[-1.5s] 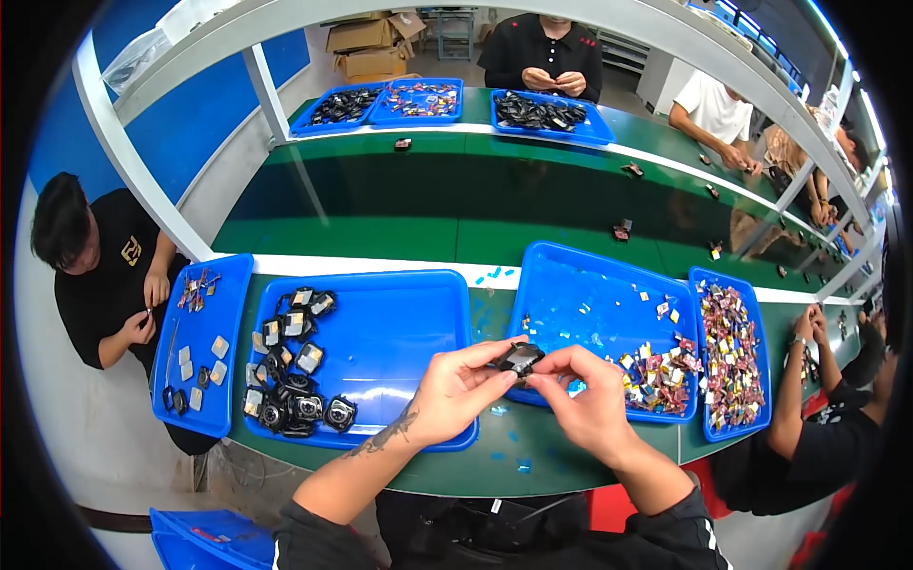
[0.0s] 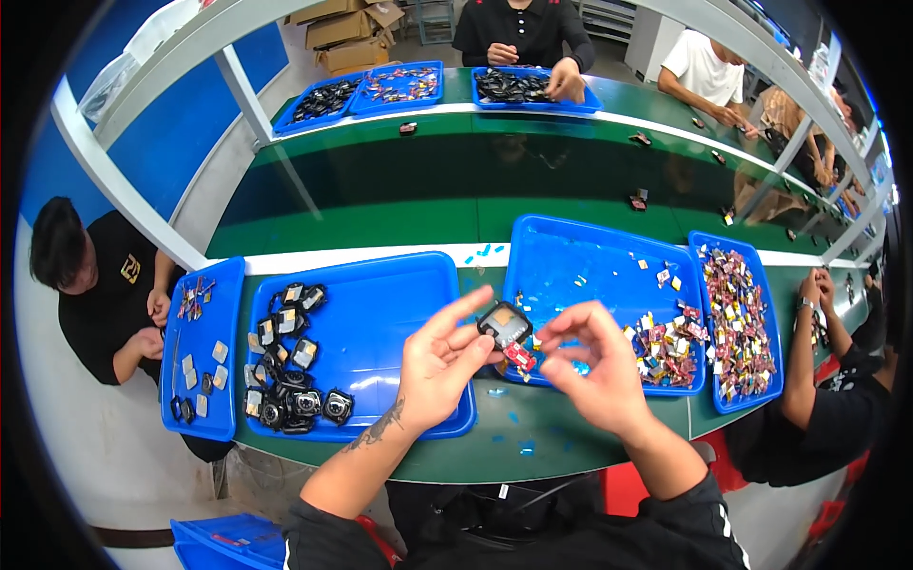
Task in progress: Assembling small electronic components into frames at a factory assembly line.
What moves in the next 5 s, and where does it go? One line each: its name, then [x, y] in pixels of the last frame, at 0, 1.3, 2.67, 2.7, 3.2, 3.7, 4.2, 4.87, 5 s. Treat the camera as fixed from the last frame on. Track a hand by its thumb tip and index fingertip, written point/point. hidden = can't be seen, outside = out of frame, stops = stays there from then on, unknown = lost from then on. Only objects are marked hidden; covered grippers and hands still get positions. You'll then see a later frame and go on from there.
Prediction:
black square watch frame: [504, 323] [504, 345] [485, 338] [488, 325] [544, 192] [591, 186] stops
red circuit board with battery: [519, 356] [519, 353] [504, 344] [492, 344] [558, 192] [602, 197] stops
black square watch frame: hidden [411, 403] [411, 403] [411, 403] [429, 396] [443, 389] [504, 333] [493, 328] [485, 328]
left hand: [492, 341]/[493, 295] [513, 365]/[524, 349] [508, 351]/[509, 323] [505, 349]/[503, 320] [405, 399]/[387, 377] [453, 383]/[441, 367] [510, 318]/[524, 317] [493, 330]/[495, 302] [489, 331]/[491, 300]
right hand: [539, 356]/[553, 340] [536, 355]/[544, 335] [522, 341]/[535, 302] [522, 335]/[532, 294] [547, 192]/[559, 189] [527, 318]/[521, 295] [533, 306]/[527, 292] [632, 336]/[630, 325] [639, 334]/[639, 321]

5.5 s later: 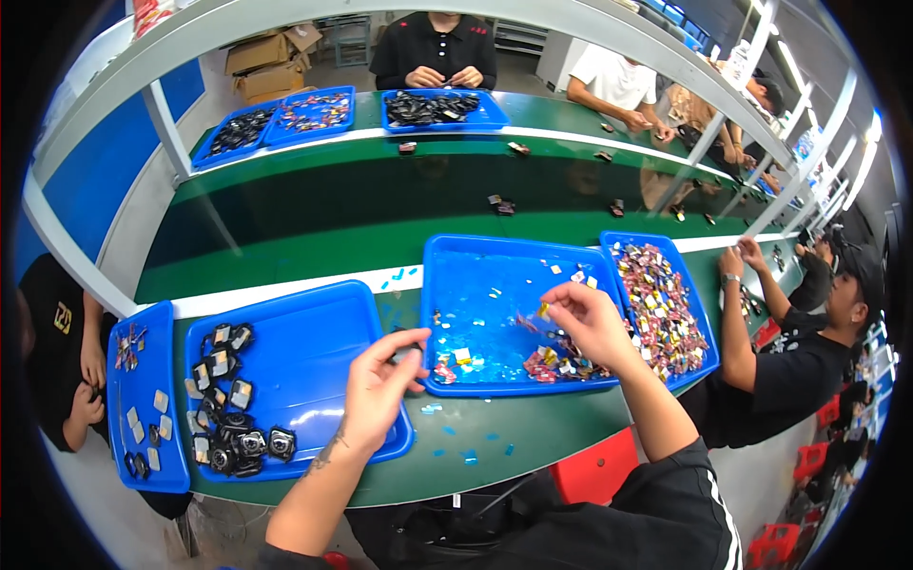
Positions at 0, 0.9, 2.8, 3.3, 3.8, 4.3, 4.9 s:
black square watch frame: [405, 356] [395, 365] [387, 349] [407, 345] [418, 350] [407, 341] [418, 365]
red circuit board with battery: [536, 318] [416, 366] [383, 382] [388, 364] [404, 364] [425, 367] [433, 379]
left hand: [419, 356]/[425, 334] [447, 378]/[445, 368] [420, 365]/[399, 307] [429, 372]/[431, 327] [434, 381]/[438, 338] [421, 362]/[410, 309] [446, 387]/[450, 372]
right hand: [551, 308]/[549, 299] [457, 360]/[456, 350] [455, 373]/[444, 358] [441, 361]/[440, 352] [443, 368]/[456, 366] [463, 373]/[460, 355] [468, 368]/[472, 367]

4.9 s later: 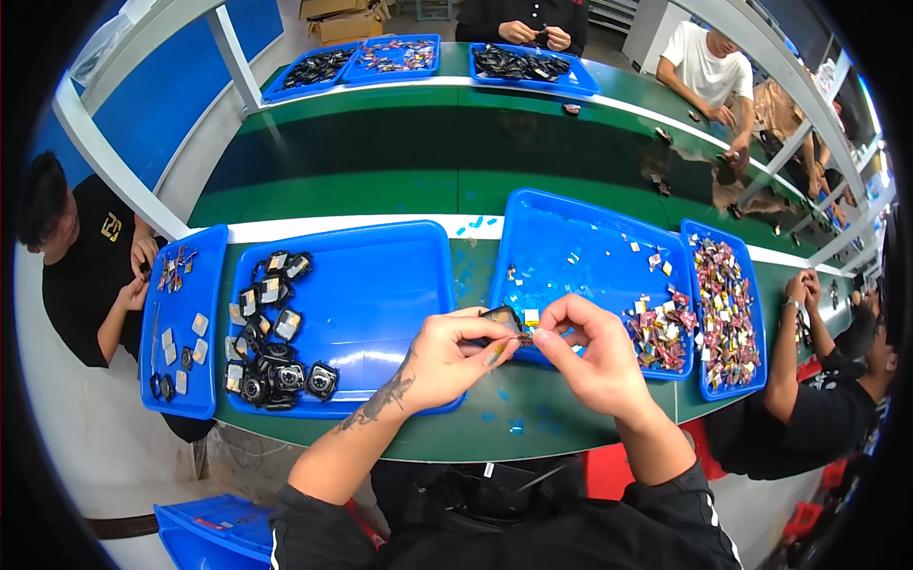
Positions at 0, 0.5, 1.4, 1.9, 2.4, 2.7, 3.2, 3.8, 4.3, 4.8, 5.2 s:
black square watch frame: [501, 321] [504, 305] [446, 311] [522, 167] [550, 150] stops
red circuit board with battery: [522, 338] [512, 322] [441, 325] [534, 174] [560, 161] stops
black square watch frame: hidden hidden hidden hidden [428, 261] [468, 277] [457, 272] [477, 289] [495, 306] [480, 296] [499, 330]
red circuit board with battery: hidden hidden hidden hidden hidden [609, 336] [517, 321] [517, 313] [517, 329] [514, 319] [530, 345]
left hand: [510, 350]/[517, 335] [507, 346]/[518, 311] [504, 335]/[495, 282] [294, 333]/[280, 310] [423, 248]/[425, 243] [473, 265]/[474, 260] [473, 277]/[474, 246] [514, 324]/[515, 309] [520, 343]/[520, 331] [512, 323]/[510, 317] [520, 339]/[535, 324]
right hand: [539, 334]/[542, 334] [527, 331]/[539, 287] [515, 332]/[527, 279] [535, 176]/[551, 153] [605, 260]/[603, 254] [606, 328]/[609, 317] [534, 322]/[533, 315] [528, 330]/[535, 321] [526, 328]/[529, 312] [550, 319]/[556, 309] [545, 334]/[535, 323]

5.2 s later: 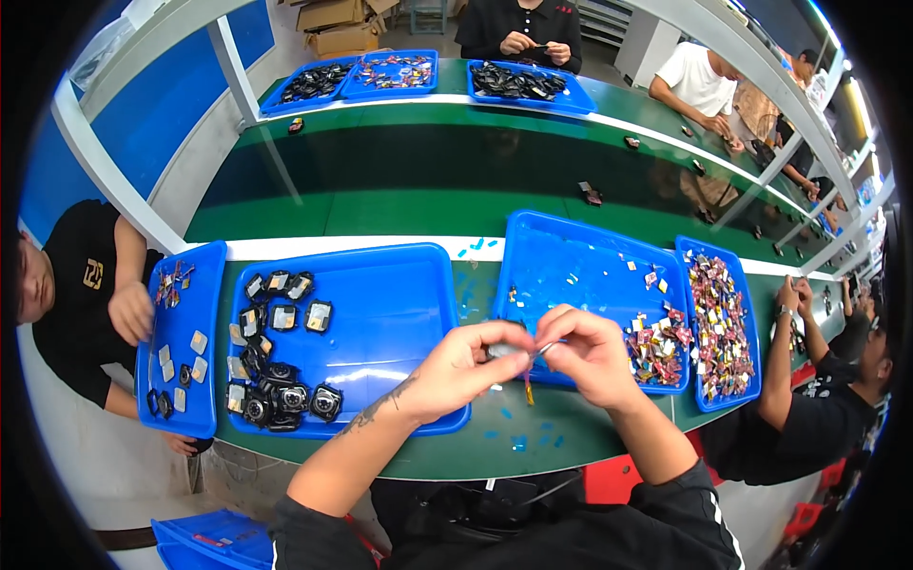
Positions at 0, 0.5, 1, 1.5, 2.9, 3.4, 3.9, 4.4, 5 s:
black square watch frame: [499, 351] [503, 317] [519, 314] [524, 317] [524, 325] [530, 345] [543, 334] [518, 332] [528, 187]
red circuit board with battery: [529, 365] [503, 338] [513, 331] [516, 336] [522, 353] [548, 360] [543, 347] [527, 340] [538, 201]
black square watch frame: [318, 315] [318, 315] [318, 315] [318, 315] [318, 315] [318, 315] [318, 315] [318, 315] [387, 326]
left hand: [520, 359]/[533, 344] [503, 329]/[515, 303] [511, 340]/[521, 306] [511, 344]/[525, 313] [488, 337]/[505, 306] [517, 368]/[527, 352] [523, 363]/[532, 325] [515, 355]/[469, 282] [334, 327]/[328, 309]
right hand: [544, 354]/[534, 343] [513, 345]/[514, 332] [529, 334]/[530, 316] [530, 337]/[533, 332] [531, 364]/[530, 342] [559, 358]/[552, 343] [542, 355]/[575, 316] [530, 351]/[559, 298] [538, 202]/[552, 180]

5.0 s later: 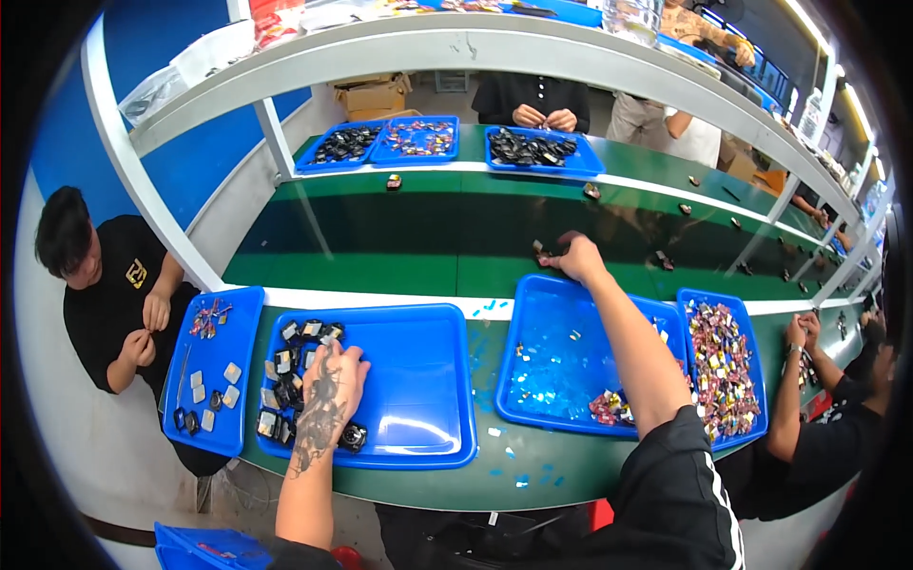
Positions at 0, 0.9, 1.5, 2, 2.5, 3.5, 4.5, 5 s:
black square watch frame: [539, 248] [589, 252] stops
red circuit board with battery: [548, 261] [595, 264] stops
black square watch frame: [408, 369] [518, 384] [486, 368] [503, 384] [510, 407] [526, 374] [527, 376] [530, 385]
red circuit board with battery: hidden hidden hidden [533, 414] [536, 421] [520, 395] [522, 408] [522, 414]
left hand: [360, 369]/[355, 353] [496, 375]/[498, 356] [479, 387]/[487, 374] [526, 411]/[528, 403] [533, 413]/[545, 411] [517, 398]/[524, 359] stops
right hand: [549, 261]/[563, 240] [546, 383]/[549, 387] [567, 352]/[572, 347] [532, 386]/[541, 380] [544, 400]/[534, 385] [529, 388]/[534, 383] [533, 391]/[535, 383] [528, 392]/[557, 396]

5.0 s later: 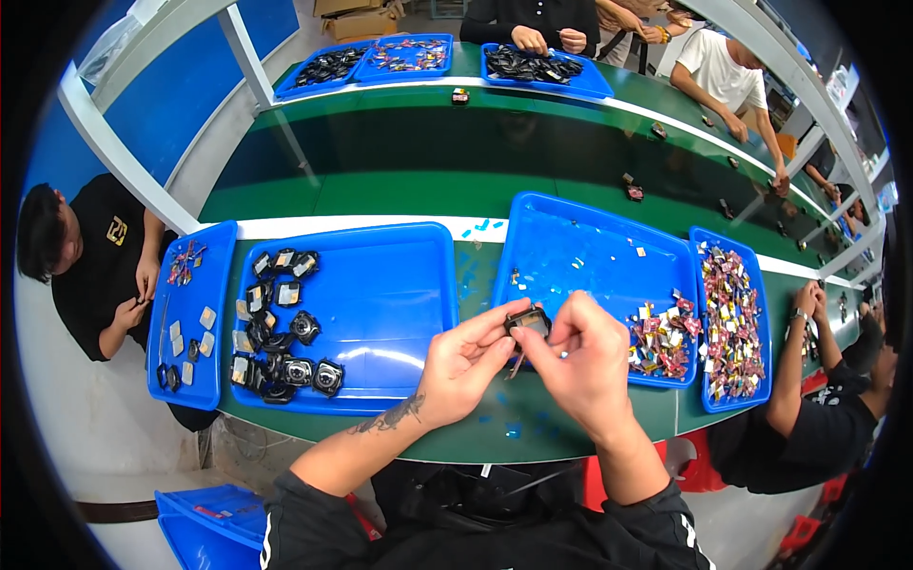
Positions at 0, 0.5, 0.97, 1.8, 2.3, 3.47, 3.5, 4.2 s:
black square watch frame: [528, 325] [526, 319] [532, 349] [523, 338] [529, 328] [562, 171] stops
red circuit board with battery: [518, 359] [530, 358] [544, 375] [536, 352] [533, 346] [580, 172] stops
black square watch frame: [305, 328] [305, 328] [305, 328] [305, 328] [305, 328] [401, 294] [424, 291] [490, 306]
left hand: [510, 342]/[523, 300] [508, 338]/[512, 290] [520, 374]/[535, 358] [516, 364]/[529, 348] [518, 361]/[534, 326] [396, 323]/[390, 275] [428, 320]/[421, 272] [482, 305]/[484, 298]
right hand: [525, 333]/[559, 340] [517, 369]/[536, 341] [559, 366]/[554, 363] [551, 355]/[552, 344] [539, 351]/[559, 328] [542, 192]/[542, 192] [517, 209]/[511, 213] [633, 310]/[639, 301]

